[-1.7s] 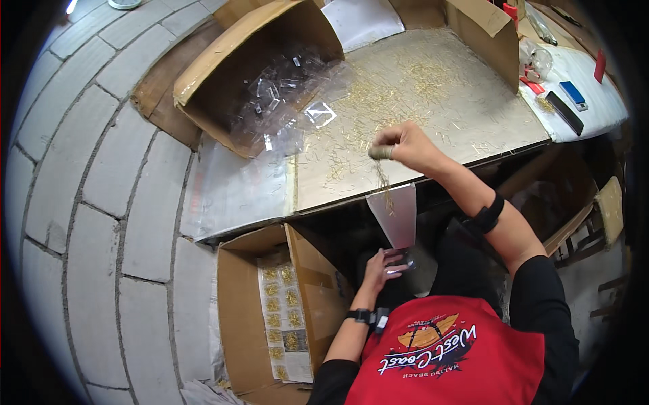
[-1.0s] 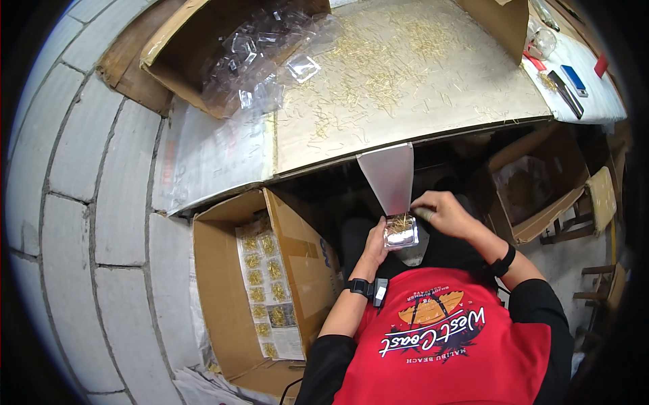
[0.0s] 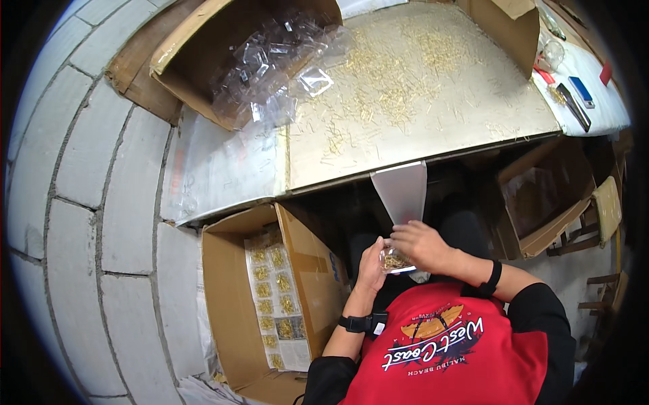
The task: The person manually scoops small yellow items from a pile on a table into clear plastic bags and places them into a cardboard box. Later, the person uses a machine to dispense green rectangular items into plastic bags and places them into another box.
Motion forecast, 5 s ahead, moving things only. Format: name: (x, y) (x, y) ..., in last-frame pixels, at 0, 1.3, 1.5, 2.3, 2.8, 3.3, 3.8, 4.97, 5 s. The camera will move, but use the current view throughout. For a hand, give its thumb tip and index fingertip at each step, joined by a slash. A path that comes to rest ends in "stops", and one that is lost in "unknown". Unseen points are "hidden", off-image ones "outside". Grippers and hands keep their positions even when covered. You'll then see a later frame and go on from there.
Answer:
small clear plastic box for gold clips: (396, 261) (409, 243) (411, 241) (411, 243) (399, 252) (398, 254) (409, 242) (419, 242) (419, 242)
left hand: (378, 238)/(394, 241) (395, 225)/(406, 222) (393, 224)/(405, 222) (393, 222)/(405, 221) (391, 240)/(400, 236) (383, 228)/(396, 228) (390, 222)/(407, 222) (414, 235)/(415, 226) (414, 236)/(414, 226)
right hand: (403, 253)/(392, 239) (396, 192)/(389, 170) (425, 212)/(411, 193) (438, 229)/(423, 213) (416, 250)/(411, 227) (415, 256)/(399, 236) (420, 253)/(418, 219) (443, 226)/(442, 221) (443, 227)/(441, 221)

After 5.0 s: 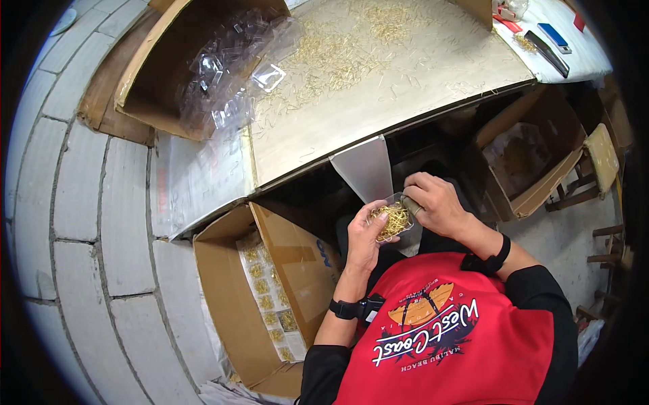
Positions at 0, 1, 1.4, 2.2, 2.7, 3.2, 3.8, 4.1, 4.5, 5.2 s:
small clear plastic box for gold clips: (391, 220) (372, 217) (376, 207) (378, 200) (355, 205) (246, 258) (325, 322) (327, 313) (327, 313) hidden
left hand: (384, 214)/(386, 203) (351, 198)/(368, 193) (352, 190)/(371, 188) (350, 186)/(364, 178) (332, 191)/(355, 186) (228, 254)/(242, 244) (323, 327)/(325, 325) (336, 325)/(340, 324) (326, 329)/(332, 331) (249, 287)/(253, 282)
right hand: (413, 200)/(410, 194) (385, 229)/(368, 195) (388, 216)/(377, 169) (379, 222)/(366, 191) (373, 239)/(346, 212) (334, 206)/(310, 183) (380, 188)/(360, 180) (381, 199)/(368, 191) (399, 207)/(382, 197) (503, 117)/(515, 92)

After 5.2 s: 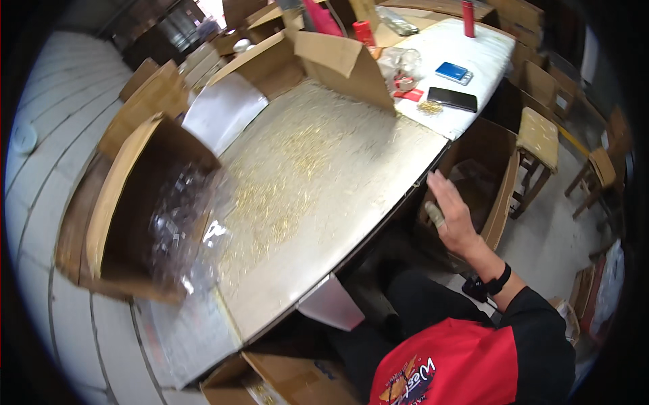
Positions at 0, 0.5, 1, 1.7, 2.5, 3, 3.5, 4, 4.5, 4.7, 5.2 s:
left hand: outside (256, 337)/(263, 333) (262, 330)/(271, 328) (302, 319)/(311, 317) (490, 260)/(487, 265) (513, 195)/(512, 201) (528, 152)/(524, 156) (448, 68)/(445, 69) (433, 72)/(431, 72) (400, 58)/(398, 59) (368, 60)/(366, 60)
right hand: (430, 207)/(432, 180) (333, 219)/(339, 189) (412, 141)/(425, 127) (394, 220)/(390, 203) (601, 208)/(587, 205) (592, 256)/(589, 259) (592, 214)/(591, 218) (539, 91)/(533, 87) (476, 61)/(470, 53) stops

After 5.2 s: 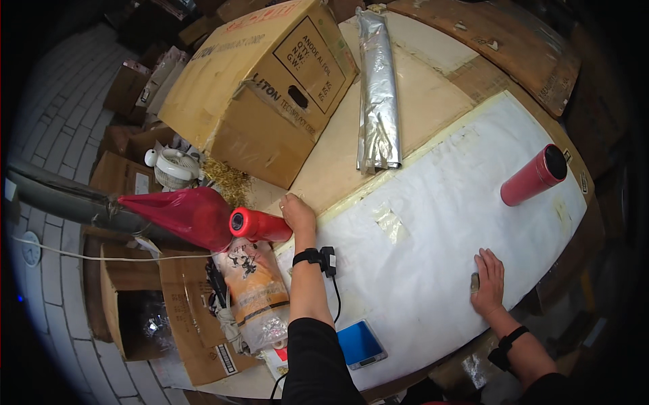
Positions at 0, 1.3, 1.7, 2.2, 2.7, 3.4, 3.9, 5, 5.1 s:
left hand: (299, 201)/(297, 199) (235, 334)/(235, 337) (158, 348)/(154, 343) (303, 214)/(299, 217) (315, 209)/(314, 206) (213, 302)/(210, 302) (291, 360)/(290, 355) outside outside
right hand: (480, 276)/(479, 257) (477, 272)/(478, 254) (476, 270)/(477, 252) (477, 274)/(478, 255) (478, 274)/(479, 255) (480, 272)/(480, 254) (476, 268)/(476, 251) outside outside

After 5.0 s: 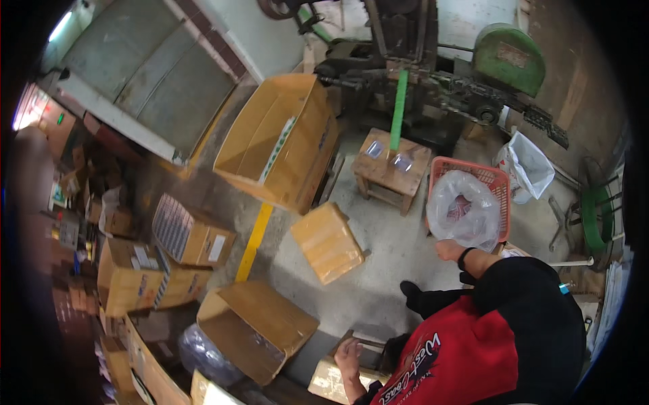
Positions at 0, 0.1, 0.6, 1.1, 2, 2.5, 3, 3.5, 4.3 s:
left hand: (355, 342)/(355, 338) (362, 315)/(363, 311) (352, 212)/(356, 214) (373, 173)/(375, 178) (382, 153)/(393, 165) (391, 154)/(402, 167) (391, 156)/(403, 169) (389, 153)/(401, 164) (389, 145)/(401, 151)
right hand: (444, 255)/(444, 253) (457, 243)/(457, 242) (432, 188)/(433, 184) (408, 170)/(411, 165) (409, 139)/(408, 137) (410, 138)/(410, 136) (408, 136)/(408, 135) (418, 137)/(418, 128) (405, 153)/(402, 146)

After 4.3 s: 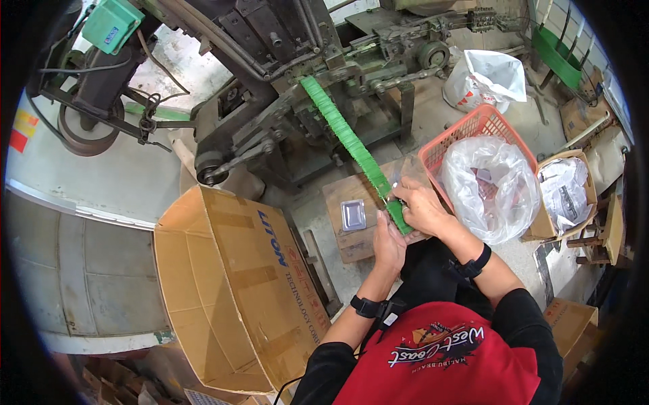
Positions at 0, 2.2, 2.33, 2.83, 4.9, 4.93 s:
small clear plastic box for green clips: (405, 228) (311, 328) (302, 329) hidden hidden hidden
stack of green clips: (399, 216) (311, 328) (302, 329) hidden hidden hidden
left hand: (377, 212)/(397, 205) (300, 332)/(301, 333) (291, 330)/(294, 331) (292, 333)/(293, 335) (412, 232)/(420, 238) (418, 239)/(425, 246)
right hand: (409, 207)/(396, 199) (432, 188)/(430, 185) (435, 192)/(432, 189) (436, 201)/(429, 188) (439, 218)/(428, 207) (446, 214)/(435, 203)

